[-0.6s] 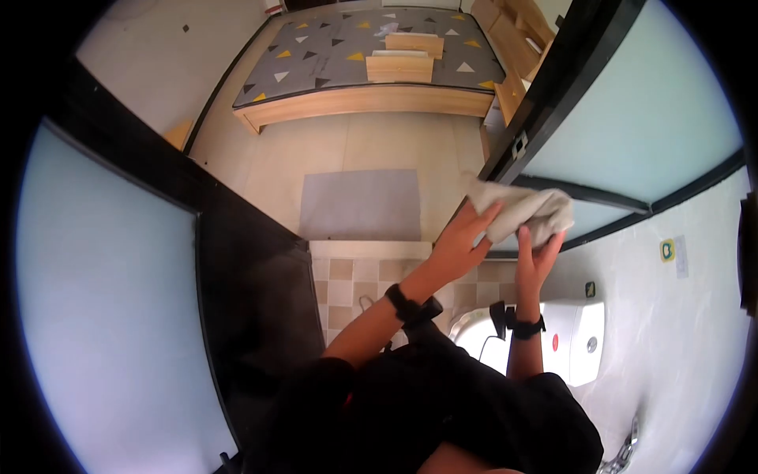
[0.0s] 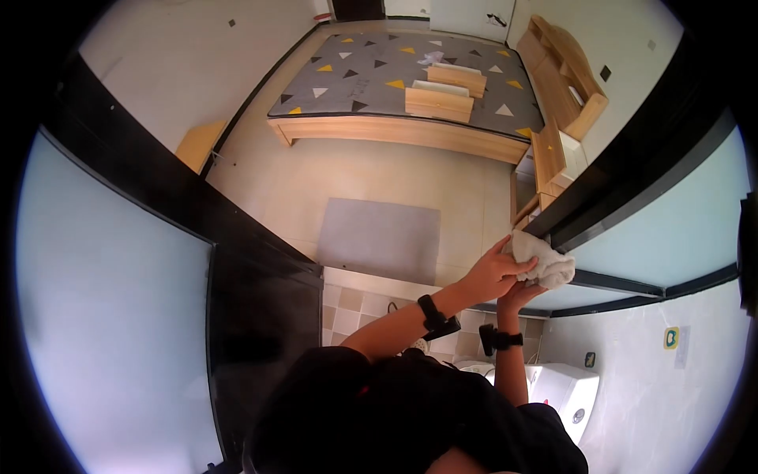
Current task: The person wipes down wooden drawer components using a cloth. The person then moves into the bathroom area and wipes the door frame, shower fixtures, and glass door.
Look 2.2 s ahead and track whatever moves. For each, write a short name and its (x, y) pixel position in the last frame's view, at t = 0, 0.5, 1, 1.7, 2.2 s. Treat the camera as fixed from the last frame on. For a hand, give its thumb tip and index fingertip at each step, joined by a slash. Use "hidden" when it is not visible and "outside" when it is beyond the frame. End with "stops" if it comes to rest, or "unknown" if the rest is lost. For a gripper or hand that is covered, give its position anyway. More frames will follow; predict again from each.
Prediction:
light gray cloth: (544, 261) (585, 243) (567, 278) (512, 297) (620, 271)
left hand: (516, 272)/(540, 264) (549, 258)/(572, 241) (479, 331)/(507, 326) outside (562, 266)/(588, 224)
right hand: (546, 278)/(541, 259) (572, 243)/(607, 240) (557, 288)/(590, 292) (503, 308)/(541, 306) (583, 238)/(620, 232)

